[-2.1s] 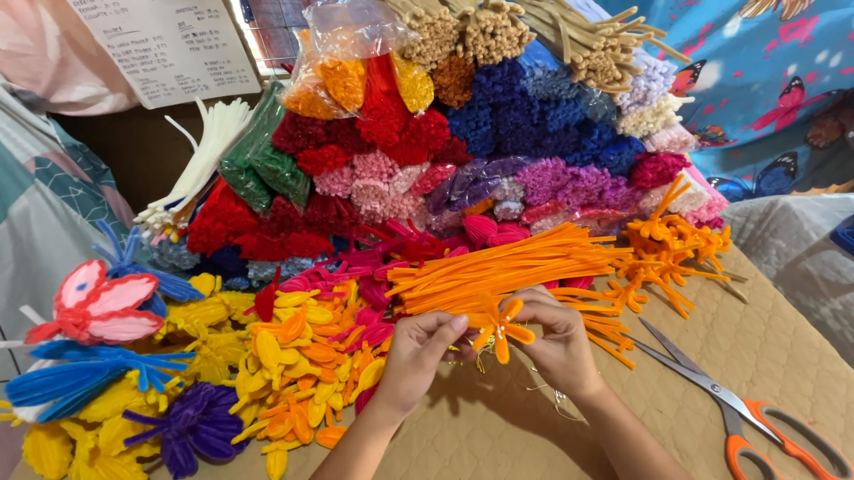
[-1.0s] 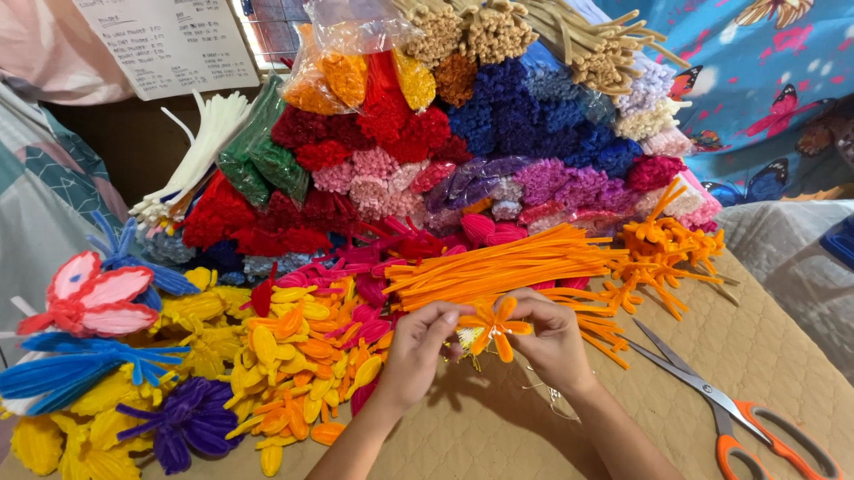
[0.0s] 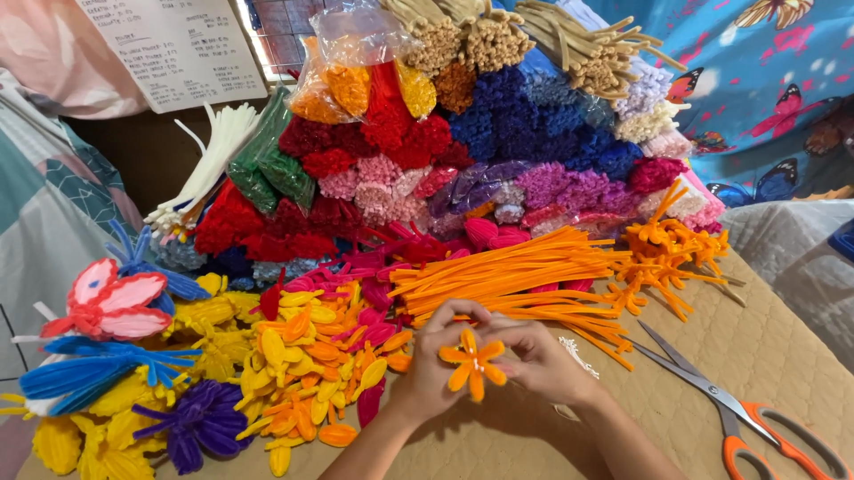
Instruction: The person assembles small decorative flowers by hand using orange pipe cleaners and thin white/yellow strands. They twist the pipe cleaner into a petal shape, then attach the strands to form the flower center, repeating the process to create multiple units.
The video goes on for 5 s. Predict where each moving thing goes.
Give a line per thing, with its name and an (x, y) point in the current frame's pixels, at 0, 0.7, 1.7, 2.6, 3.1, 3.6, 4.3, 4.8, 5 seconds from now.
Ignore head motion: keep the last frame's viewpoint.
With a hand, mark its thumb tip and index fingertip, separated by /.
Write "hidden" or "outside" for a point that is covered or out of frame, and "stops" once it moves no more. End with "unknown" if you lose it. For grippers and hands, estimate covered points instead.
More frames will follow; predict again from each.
orange pipe cleaner flower: (474, 363) (457, 392) (477, 350) (485, 344) (483, 339) (483, 330) stops
left hand: (501, 358)/(497, 342) (499, 356)/(478, 388) (488, 347)/(499, 331) (472, 336)/(485, 321) (466, 333)/(480, 319) (479, 345)/(492, 319) (497, 342)/(500, 351) (468, 338)/(486, 305) (470, 335)/(485, 304)
right hand: (476, 363)/(462, 360) (469, 365)/(487, 385) (496, 335)/(483, 324) (497, 342)/(498, 334) (488, 342)/(495, 341) (523, 327)/(515, 325) (499, 337)/(497, 314) (489, 346)/(490, 360) (489, 353)/(482, 348)

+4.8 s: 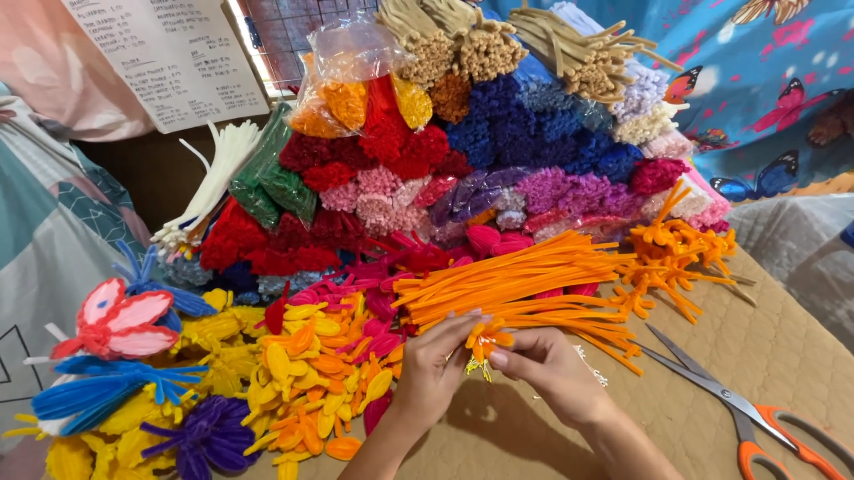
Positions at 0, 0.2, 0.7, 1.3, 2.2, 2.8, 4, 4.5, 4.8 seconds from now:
left hand: (470, 348)/(486, 315) (472, 345)/(485, 314) (475, 349)/(493, 317) (481, 348)/(490, 321) (471, 352)/(472, 329) (477, 349)/(477, 320) (473, 348)/(484, 323) stops
right hand: (491, 356)/(493, 370) (492, 363)/(485, 357) (500, 360)/(500, 373) (496, 367)/(495, 367) (495, 370)/(494, 368) (508, 344)/(502, 367) (501, 364)/(497, 372) (504, 354)/(500, 361) (501, 366)/(498, 362)

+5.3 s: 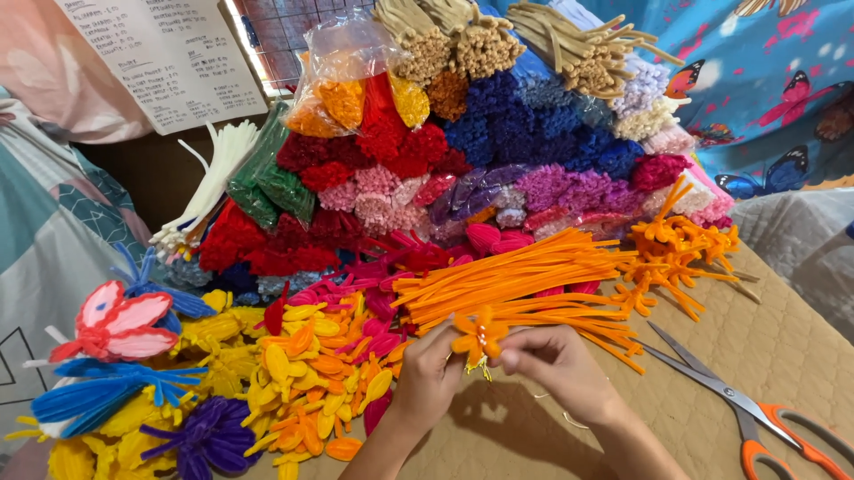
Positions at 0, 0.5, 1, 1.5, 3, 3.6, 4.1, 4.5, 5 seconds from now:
orange pipe cleaner flower: (479, 335) (484, 336) (489, 342) (490, 361) (515, 384) (475, 352) (484, 342) (598, 286) (674, 268)
left hand: (462, 346)/(478, 321) (466, 344)/(478, 328) (483, 351)/(492, 336) (494, 366)/(493, 346) (509, 379)/(506, 377) (478, 349)/(478, 340) (496, 360)/(489, 320) (479, 338)/(475, 309) (495, 354)/(497, 325)
right hand: (500, 358)/(489, 358) (493, 363)/(489, 362) (502, 372)/(500, 367) (488, 357)/(477, 356) (504, 352)/(507, 370) (515, 336)/(504, 325) (492, 349)/(483, 342) (617, 296)/(609, 284) (709, 277)/(711, 264)

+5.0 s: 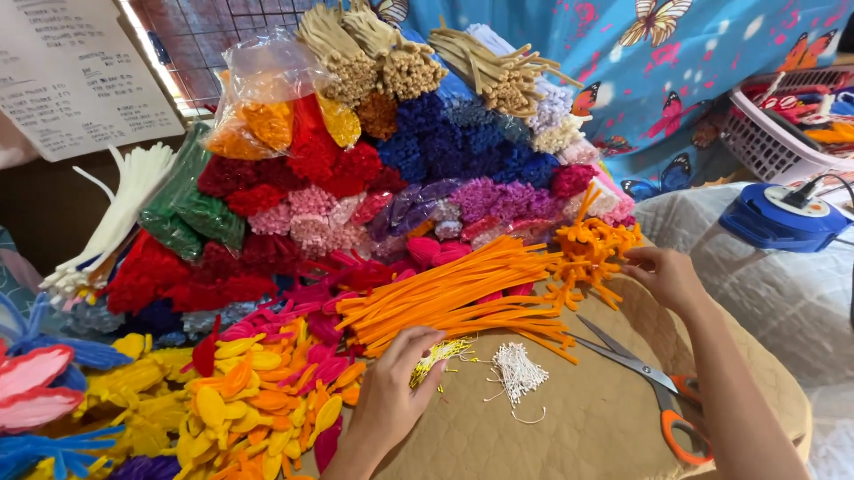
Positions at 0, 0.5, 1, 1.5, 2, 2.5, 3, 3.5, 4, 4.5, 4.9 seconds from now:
orange pipe cleaner: hidden hidden hidden (430, 313) (444, 357) (450, 352) (450, 341) (451, 329) (452, 314) (451, 300) (443, 306)
left hand: (443, 363)/(442, 334) (404, 287)/(399, 267) (390, 290)/(391, 274) (407, 332)/(413, 325) (438, 367)/(441, 364) (441, 365)/(440, 372) (436, 351)/(431, 360) (430, 314)/(419, 332) (463, 328)/(455, 298) (445, 318)/(445, 300) (434, 320)/(441, 298)
right hand: (622, 269)/(622, 257) (509, 268)/(500, 254) (444, 301)/(447, 302) (461, 303)/(455, 307) (463, 344)/(458, 351) (458, 344)/(463, 346) (459, 333)/(468, 337) (454, 334)/(462, 342) (457, 312)/(455, 316) (453, 301)/(453, 305) (444, 319)/(457, 310)

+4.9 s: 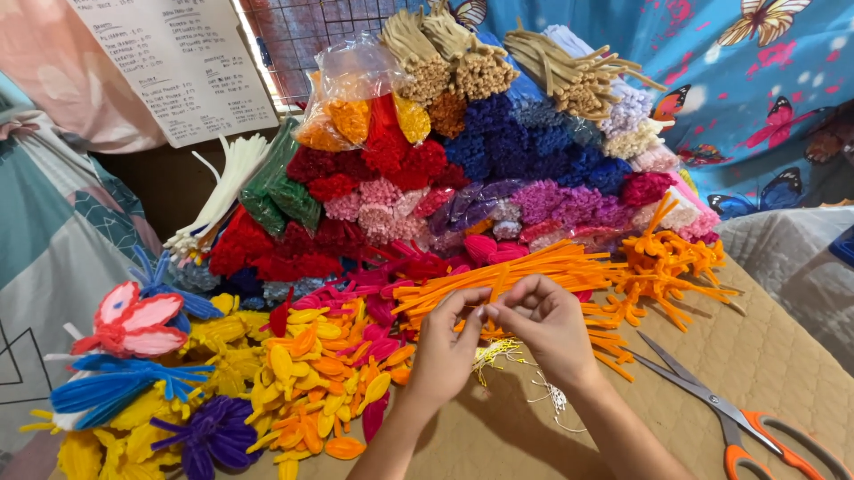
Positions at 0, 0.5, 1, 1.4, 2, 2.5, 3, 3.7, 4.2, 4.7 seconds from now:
orange pipe cleaner: (494, 299) (487, 329) (471, 336) (478, 385) (491, 393) (472, 432) (479, 409) (473, 410) (486, 377) (485, 383)
left hand: (484, 311)/(493, 291) (481, 328)/(483, 330) (470, 336)/(469, 355) (481, 376)/(473, 393) (484, 403)/(473, 414) (480, 428)/(469, 437) (488, 408)/(478, 413) (491, 413)/(485, 417) (481, 388)/(477, 394) (478, 390)/(477, 370)
right hand: (494, 311)/(508, 304) (482, 334)/(518, 314) (487, 358)/(494, 312) (493, 378)/(491, 380) (528, 343)/(512, 380) (493, 427)/(485, 415) (503, 402)/(512, 417) (496, 412)/(505, 410) (520, 349)/(516, 361) (495, 385)/(484, 386)

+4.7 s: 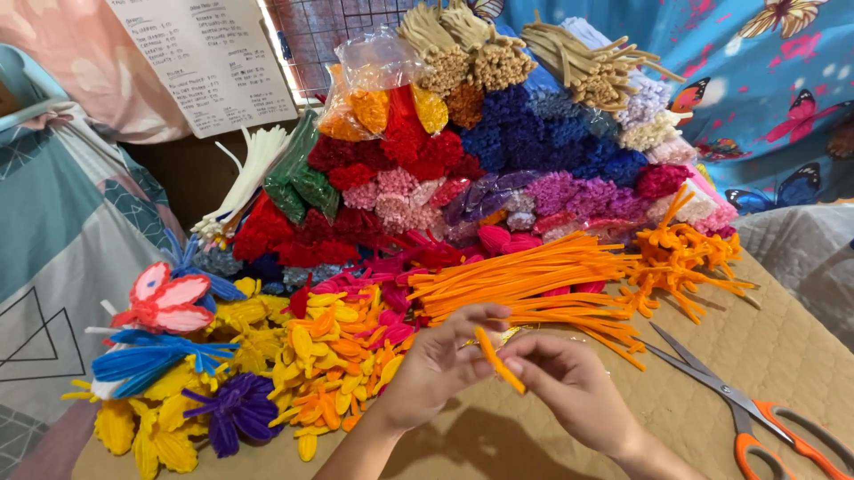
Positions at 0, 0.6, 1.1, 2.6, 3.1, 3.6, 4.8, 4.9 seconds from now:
orange pipe cleaner: (499, 361) (500, 347) (505, 343) (495, 347) (499, 377) (509, 379) (497, 378) (497, 373)
left hand: (493, 367)/(492, 347) (488, 337)/(498, 341) (502, 345)/(499, 355) (480, 345)/(481, 359) (485, 398)/(477, 409) (486, 396)/(482, 406) (493, 401)/(483, 409) (494, 391)/(482, 400)
right hand: (509, 364)/(497, 366) (508, 354)/(509, 349) (517, 349)/(516, 346) (497, 362)/(496, 349) (501, 394)/(503, 383) (512, 385)/(506, 373) (517, 372)/(508, 361) (506, 366)/(509, 352)

